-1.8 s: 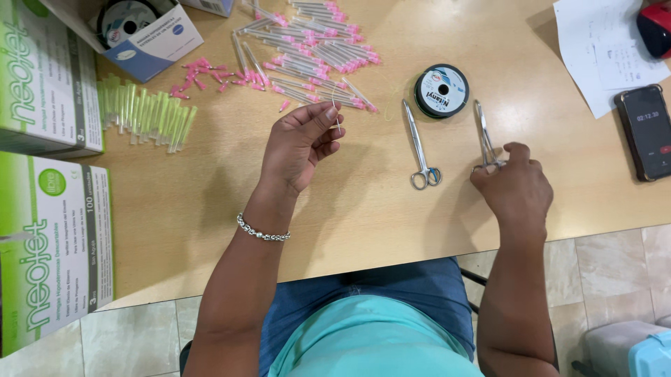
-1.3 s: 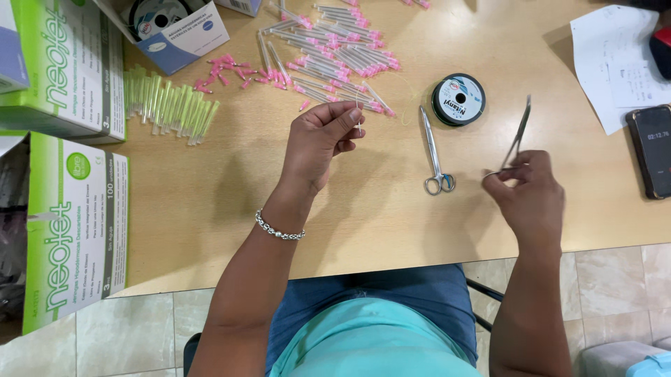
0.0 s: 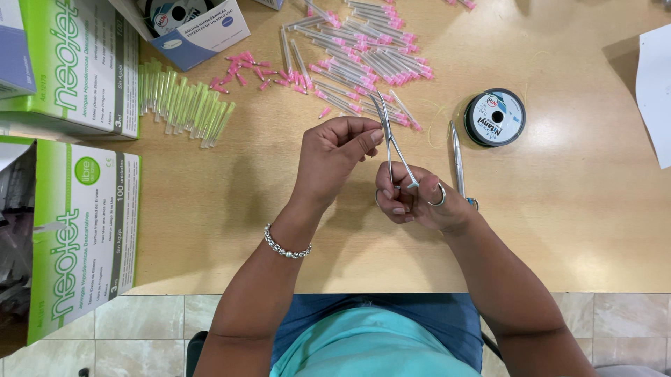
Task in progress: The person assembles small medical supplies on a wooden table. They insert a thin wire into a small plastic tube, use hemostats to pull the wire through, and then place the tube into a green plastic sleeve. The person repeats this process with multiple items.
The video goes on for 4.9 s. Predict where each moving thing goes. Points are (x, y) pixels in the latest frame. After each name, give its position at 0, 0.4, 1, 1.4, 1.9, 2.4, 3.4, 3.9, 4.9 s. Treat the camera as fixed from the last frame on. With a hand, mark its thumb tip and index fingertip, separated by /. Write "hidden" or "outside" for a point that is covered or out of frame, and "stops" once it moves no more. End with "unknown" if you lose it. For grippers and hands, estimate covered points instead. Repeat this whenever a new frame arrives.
steel hemostat forceps: (394, 150) (396, 153) (397, 154) (397, 152) (392, 159) (395, 156) (394, 163) (384, 170) (384, 171)
needle with thin yellow thread: (383, 124) (384, 126) (385, 127) (386, 128) (374, 123) (382, 125) (378, 129) (360, 115) (362, 123)
left hand: (381, 133)/(380, 128) (380, 135)/(379, 130) (382, 136)/(381, 128) (383, 140)/(381, 127) (371, 125)/(373, 119) (379, 134)/(380, 131) (378, 138)/(378, 136) (364, 121)/(360, 112) (363, 136)/(361, 125)
right hand: (441, 176)/(386, 194) (448, 178)/(389, 199) (411, 185)/(401, 204) (404, 185)/(400, 206) (434, 192)/(378, 206) (439, 175)/(388, 204) (418, 178)/(405, 211) (373, 218)/(385, 211) (369, 213)/(390, 211)

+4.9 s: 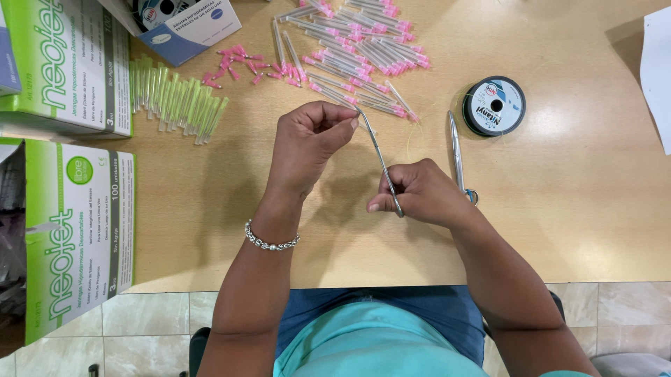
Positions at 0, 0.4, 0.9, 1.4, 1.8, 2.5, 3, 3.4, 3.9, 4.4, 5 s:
steel hemostat forceps: (382, 162) (383, 160) (383, 161) (385, 165) (385, 164) (383, 166) (414, 201) stops
needle with thin yellow thread: (358, 114) (362, 114) (360, 119) (363, 120) (363, 119) (361, 119) (339, 102) (372, 127) (389, 133) (370, 130) (372, 125)
left hand: (358, 128)/(356, 116) (361, 123)/(358, 114) (362, 128)/(359, 118) (364, 129)/(363, 116) (365, 130)/(364, 115) (354, 124)/(360, 114) (335, 110)/(343, 92) (371, 126)/(376, 120) (384, 141)/(388, 136) (365, 119)/(369, 96) (366, 123)/(370, 92)
right hand: (367, 206)/(388, 203) (366, 205)/(387, 200) (368, 201)/(389, 199) (367, 211)/(385, 206) (368, 208)/(386, 205) (361, 206)/(377, 204) (438, 235)/(441, 195) (407, 158)/(410, 147) (404, 111)/(404, 119) (384, 137)/(384, 141) (388, 134)/(387, 141)

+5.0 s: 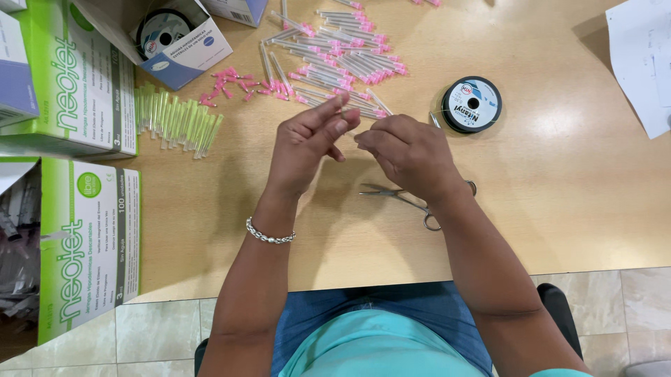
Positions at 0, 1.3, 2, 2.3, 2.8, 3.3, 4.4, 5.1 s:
needle with thin yellow thread: (350, 128) (351, 132) (361, 123) (364, 122) (360, 120) (368, 130) stops
left hand: (345, 127)/(347, 99) (353, 140)/(358, 109) (361, 140)/(366, 115) (363, 136)/(367, 116) (364, 132)/(364, 111) (360, 137)/(359, 121) (361, 140)/(360, 130) (362, 141)/(364, 130)
right hand: (365, 135)/(364, 142) (367, 130)/(365, 135) (379, 122)/(376, 127) (384, 124)/(374, 128) (383, 130)/(374, 134) (379, 136)/(383, 127) (374, 134)/(371, 129) (371, 127)/(370, 125)

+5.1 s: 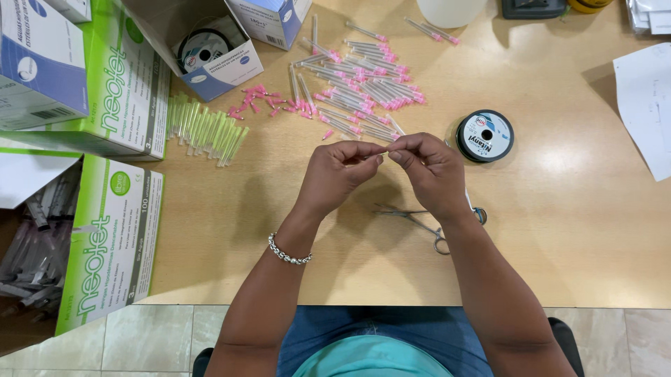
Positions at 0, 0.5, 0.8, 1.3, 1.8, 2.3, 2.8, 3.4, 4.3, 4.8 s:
needle with thin yellow thread: (386, 152) (383, 151) (382, 155) (378, 157) (373, 165) (375, 176) (380, 162) (377, 159) (382, 173) (379, 164)
left hand: (380, 162)/(383, 152) (381, 159)/(377, 151) (384, 161)/(381, 145) (372, 164)/(374, 159) (373, 167)/(377, 167) (374, 168)/(379, 168) (380, 167)/(379, 161) (371, 165)/(375, 163) (382, 163)/(384, 167) (379, 160)/(378, 163)
right hand: (390, 149)/(390, 147) (392, 148)/(392, 148) (390, 148)/(390, 150) (384, 154)/(384, 155) (380, 163)/(375, 164) (379, 168)/(375, 168) (387, 157)/(384, 162) (383, 156)/(382, 160) (369, 176)/(368, 142) (375, 167)/(369, 144)

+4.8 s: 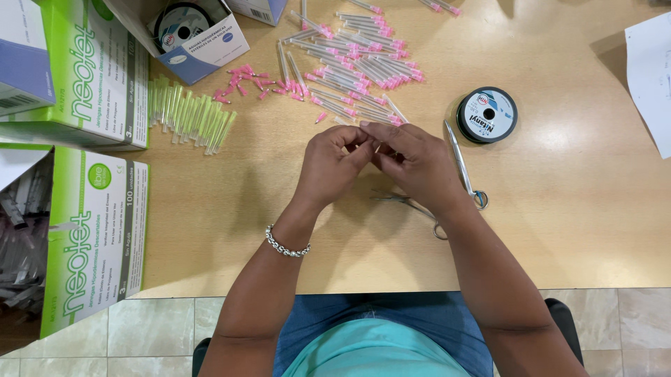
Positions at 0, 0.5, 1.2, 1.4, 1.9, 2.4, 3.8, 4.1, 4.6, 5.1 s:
needle with thin yellow thread: (377, 149) (373, 143) (393, 131) (396, 130) (404, 128) (412, 126) (396, 132) (396, 131) (396, 131) (402, 137)
clear plastic tube: (344, 121) (344, 121) (344, 121) (361, 140) (375, 123) (375, 124) (384, 134) (383, 134) (387, 133) (396, 140)
left hand: (377, 144)/(376, 147) (375, 145)/(373, 141) (358, 138)/(362, 129) (360, 138)/(361, 136) (364, 120)/(361, 115) (363, 121)/(356, 116) (380, 134)/(385, 125) (377, 134)/(383, 125) (379, 133)/(387, 126) (387, 143)/(400, 136)
right hand: (373, 152)/(366, 127) (381, 139)/(373, 138) (401, 123)/(400, 125) (404, 122)/(403, 123) (413, 123)/(412, 123) (423, 118)/(422, 119) (407, 124)/(409, 124) (406, 124)/(409, 123) (402, 130)/(403, 123) (395, 140)/(399, 114)

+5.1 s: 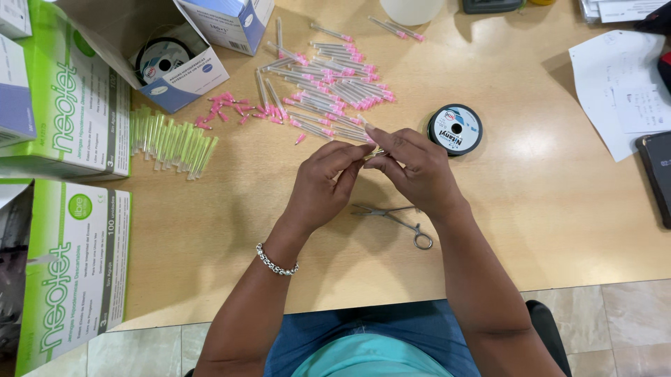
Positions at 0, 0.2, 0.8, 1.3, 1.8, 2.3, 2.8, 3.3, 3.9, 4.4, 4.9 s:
needle with thin yellow thread: (375, 153) (382, 151) (373, 149) (374, 158) (373, 169) (373, 170) (374, 176) (372, 175) (372, 176) (369, 174) (365, 174)
clear plastic tube: (361, 157) (363, 154) (356, 156) (364, 159) (367, 169) (366, 170) (367, 175) (365, 173) stops
left hand: (361, 159)/(373, 153) (360, 158)/(371, 146) (364, 162)/(366, 144) (364, 160)/(363, 162) (371, 172)/(369, 169) (368, 173)/(365, 172) (373, 181)/(372, 175) (369, 175)/(366, 172) (372, 182)/(372, 174) (372, 177)/(370, 171) (357, 179)/(361, 147)
right hand: (369, 156)/(371, 133) (368, 165)/(376, 127) (381, 151)/(380, 139) (371, 165)/(371, 150) (374, 173)/(371, 164) (374, 179)/(368, 163) (373, 185)/(371, 172) (376, 181)/(369, 168) (373, 185)/(368, 169) (369, 180)/(366, 172) (372, 173)/(371, 170)

